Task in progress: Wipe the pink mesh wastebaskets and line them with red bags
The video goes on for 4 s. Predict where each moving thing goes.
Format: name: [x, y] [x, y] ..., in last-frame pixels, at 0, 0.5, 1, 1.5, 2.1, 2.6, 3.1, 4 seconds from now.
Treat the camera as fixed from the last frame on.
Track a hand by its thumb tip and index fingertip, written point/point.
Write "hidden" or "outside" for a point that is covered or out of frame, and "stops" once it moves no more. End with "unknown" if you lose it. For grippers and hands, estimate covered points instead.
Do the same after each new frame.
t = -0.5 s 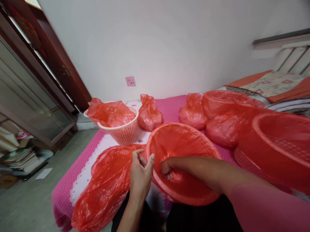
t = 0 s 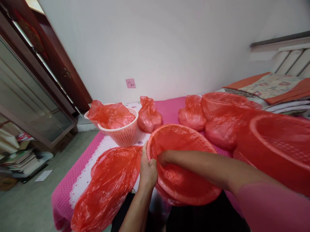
pink mesh wastebasket: [182, 166] [177, 163] [172, 160] [172, 158] [170, 158] [172, 159] [165, 149] [164, 145]
red plastic liner bag: hidden [173, 162] [172, 156] [173, 153] [170, 152] [173, 154] [164, 142] [160, 137]

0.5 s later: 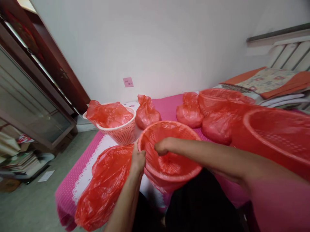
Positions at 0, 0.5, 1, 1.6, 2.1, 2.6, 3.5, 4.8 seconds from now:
pink mesh wastebasket: [173, 158] [169, 155] [169, 153] [167, 154] [168, 154] [162, 145] [161, 141] [158, 145]
red plastic liner bag: [170, 158] [169, 152] [169, 148] [167, 148] [169, 149] [161, 139] [158, 134] [156, 141]
right hand: [150, 146]/[153, 146] [220, 148]/[216, 148] [210, 154]/[205, 152] [209, 155]/[202, 150] [205, 152]/[200, 149] [198, 158]/[194, 157] [179, 131]/[178, 134] [176, 136]/[177, 140]

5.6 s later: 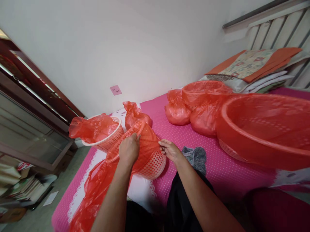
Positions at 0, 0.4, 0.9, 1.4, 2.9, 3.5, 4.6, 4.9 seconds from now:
pink mesh wastebasket: [139, 152] [139, 153] [136, 157] [133, 159] [128, 166] [125, 168] [127, 171] [127, 172]
red plastic liner bag: [139, 146] [138, 147] [135, 155] [133, 156] [125, 166] [123, 169] [127, 171] [127, 172]
left hand: [138, 136]/[136, 140] [142, 150]/[139, 153] [131, 172]/[130, 160] [143, 158]/[140, 161] [114, 193]/[116, 194] [104, 202]/[107, 183] [130, 191]/[135, 193] [133, 194]/[137, 196]

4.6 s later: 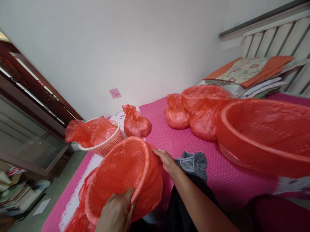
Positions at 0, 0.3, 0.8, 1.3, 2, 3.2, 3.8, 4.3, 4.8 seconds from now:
pink mesh wastebasket: [125, 177] [126, 179] [126, 176] [132, 166] [137, 161] [139, 179] [146, 174] stops
red plastic liner bag: [125, 177] [126, 179] [126, 176] [128, 162] [134, 157] [140, 177] [146, 172] stops
left hand: [128, 199]/[133, 201] [131, 203]/[135, 206] [133, 191]/[134, 200] [128, 151]/[126, 163] [136, 137]/[134, 143] [105, 151]/[107, 146] [124, 139]/[126, 147] [123, 139]/[124, 145] [126, 138]/[127, 146]
right hand: [153, 149]/[152, 152] [157, 149]/[160, 150] [162, 144]/[162, 144] [153, 148]/[151, 157] [148, 164]/[152, 165] [170, 127]/[170, 128] unknown

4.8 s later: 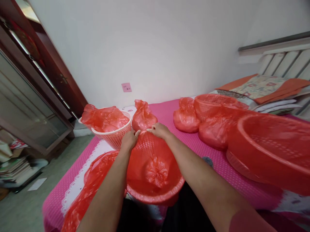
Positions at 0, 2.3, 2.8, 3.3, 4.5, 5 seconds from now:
pink mesh wastebasket: [154, 167] [155, 159] [156, 158] [155, 157] stops
red plastic liner bag: [155, 167] [154, 154] [156, 154] stops
left hand: [139, 130]/[138, 137] [131, 158]/[128, 161] [139, 172]/[141, 176] [150, 171]/[150, 170] [142, 171]/[146, 177] [125, 158]/[125, 154]
right hand: [146, 130]/[153, 133] [180, 147]/[181, 145] [190, 155]/[190, 157] [180, 159]/[182, 162] [178, 162]/[182, 164] unknown

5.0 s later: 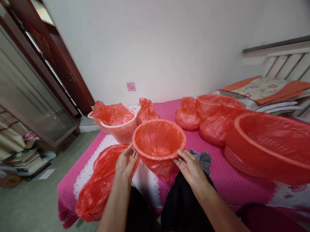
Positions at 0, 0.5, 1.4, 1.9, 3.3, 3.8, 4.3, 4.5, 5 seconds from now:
pink mesh wastebasket: [159, 146] [160, 145] [157, 145] [158, 154] [162, 151] stops
red plastic liner bag: [159, 144] [160, 143] [157, 143] [159, 152] [162, 150] stops
left hand: [131, 147]/[132, 144] [145, 155]/[145, 154] [152, 161]/[152, 161] [151, 174]/[148, 171] [156, 169]/[153, 165] [157, 168]/[153, 166] [156, 169]/[153, 166] [153, 168]/[152, 165] [148, 168]/[151, 171]

